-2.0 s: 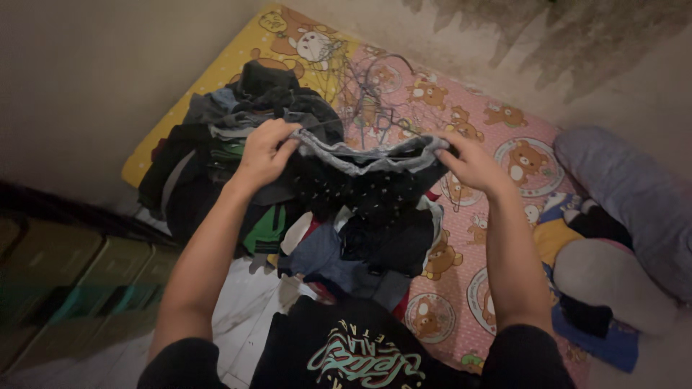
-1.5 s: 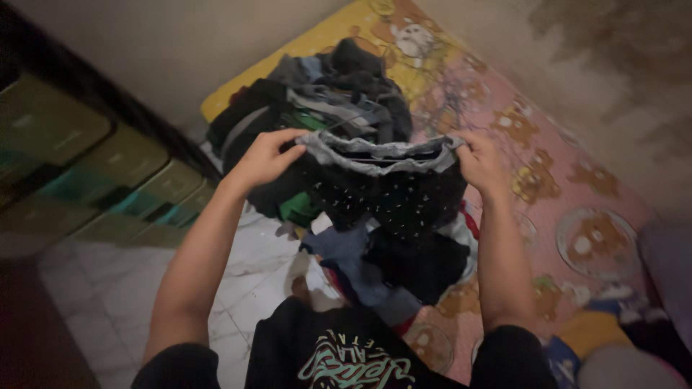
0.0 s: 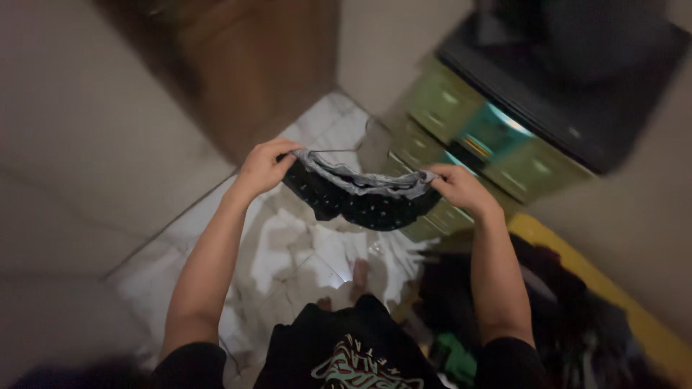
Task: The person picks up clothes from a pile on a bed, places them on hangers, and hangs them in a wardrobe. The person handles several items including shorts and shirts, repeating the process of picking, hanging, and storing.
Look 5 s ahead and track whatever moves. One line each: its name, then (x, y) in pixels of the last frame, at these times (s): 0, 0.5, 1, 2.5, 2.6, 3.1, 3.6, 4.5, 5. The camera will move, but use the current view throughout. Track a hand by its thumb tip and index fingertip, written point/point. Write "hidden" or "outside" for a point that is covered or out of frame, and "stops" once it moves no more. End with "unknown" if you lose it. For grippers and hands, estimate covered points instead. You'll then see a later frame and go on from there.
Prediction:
black speckled shorts with gray waistband: (362, 202) (264, 209) (182, 285) outside outside outside outside outside outside
thin wire hanger: (365, 160) (210, 168) (11, 330) outside outside outside outside outside outside
left hand: (293, 156)/(302, 146) (133, 220)/(133, 207) outside outside outside outside outside outside outside
right hand: (433, 181)/(422, 175) (306, 163)/(289, 167) (163, 250)/(143, 259) outside outside outside outside outside outside

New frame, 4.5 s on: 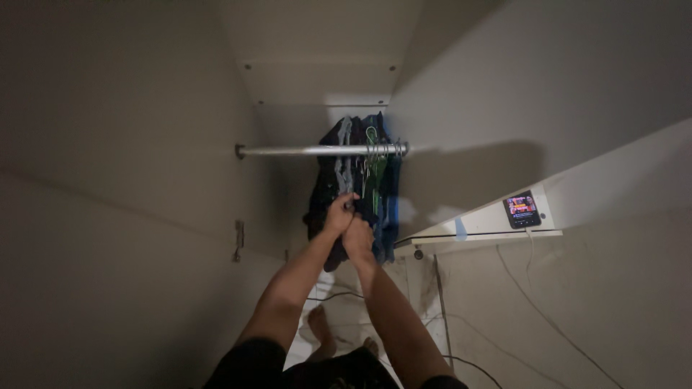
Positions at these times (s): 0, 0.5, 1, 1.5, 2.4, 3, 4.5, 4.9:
black speckled shorts with gray waistband: (333, 189) (330, 186) (348, 211) (348, 211) (348, 211) (348, 211) hidden hidden
left hand: (350, 208)/(356, 196) (355, 203)/(345, 179) (352, 223)/(347, 211) (334, 304)/(332, 279) outside outside outside outside
right hand: (346, 221)/(353, 220) (348, 231)/(357, 214) (363, 223)/(359, 213) (346, 296)/(336, 275) outside outside outside outside

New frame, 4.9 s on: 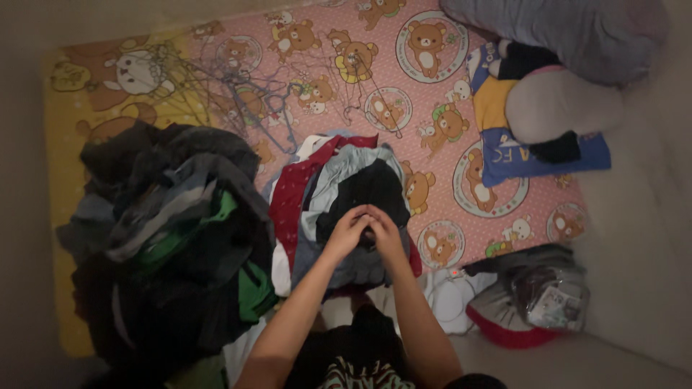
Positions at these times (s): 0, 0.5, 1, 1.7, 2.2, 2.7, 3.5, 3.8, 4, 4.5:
black and light gray shorts: (360, 189) (360, 189) (354, 224) (359, 211) (334, 182) (332, 189) (266, 274) (248, 276) (248, 283) (264, 277)
dark wire hanger: (371, 97) (371, 97) (369, 120) (392, 133) (345, 93) (445, 87) (357, 149) (373, 156) (359, 172) (297, 168)
left hand: (367, 217)/(369, 208) (345, 191)/(342, 186) (335, 176)/(326, 164) (354, 180)/(353, 171) (297, 152)/(290, 148) (242, 216)/(229, 209) (228, 310)/(221, 295) (208, 332)/(201, 314) (232, 338)/(224, 323) (282, 294)/(258, 279)
right hand: (372, 219)/(371, 208) (374, 142)/(370, 137) (365, 137)/(379, 120) (363, 167)/(364, 149) (379, 171)/(375, 157) (421, 212)/(421, 199) (438, 239)/(402, 260) (446, 228)/(418, 249) (423, 239)/(403, 252) (350, 254)/(337, 274)

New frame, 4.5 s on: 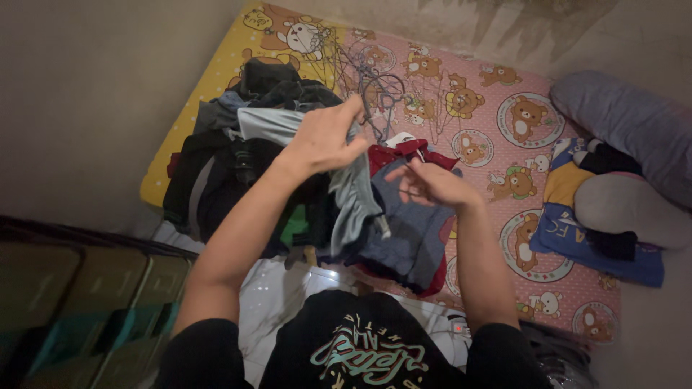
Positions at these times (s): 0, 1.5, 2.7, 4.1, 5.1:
black and light gray shorts: (319, 178) (343, 163) (366, 155) (250, 202) outside
dark wire hanger: (373, 135) (348, 126) (366, 111) (228, 150) outside
left hand: (366, 135)/(355, 117) (354, 112)/(332, 111) (312, 126)/(306, 123) (157, 239)/(159, 214) outside
right hand: (415, 156)/(389, 181) (402, 155)/(399, 138) (427, 115)/(427, 111) (292, 123)/(278, 116) (40, 331)/(12, 341)

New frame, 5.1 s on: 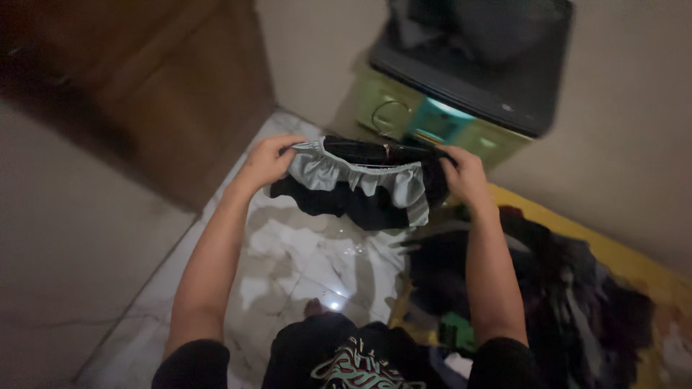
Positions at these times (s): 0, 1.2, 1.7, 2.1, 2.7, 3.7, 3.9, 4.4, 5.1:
black and light gray shorts: (362, 186) (154, 301) outside outside outside outside outside outside outside
dark wire hanger: (381, 149) (33, 387) outside outside outside outside outside outside outside
left hand: (292, 149)/(305, 139) outside outside outside outside outside outside outside outside
right hand: (442, 158)/(439, 145) (140, 291)/(137, 296) outside outside outside outside outside outside outside

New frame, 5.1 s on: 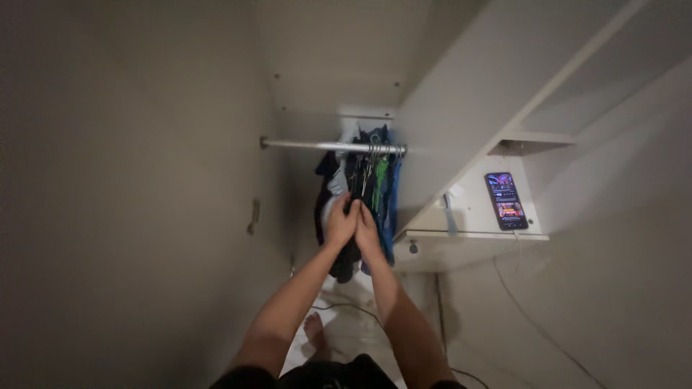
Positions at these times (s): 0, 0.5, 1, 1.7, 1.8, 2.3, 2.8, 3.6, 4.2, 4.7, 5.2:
black and light gray shorts: (338, 200) (374, 270) (374, 270) (374, 270) (374, 270) (374, 270) (374, 270) hidden hidden hidden hidden
left hand: (357, 203)/(349, 195) (351, 284)/(354, 269) outside outside outside outside outside outside outside outside outside
right hand: (356, 210)/(357, 201) (361, 283)/(357, 268) outside outside outside outside outside outside outside outside outside

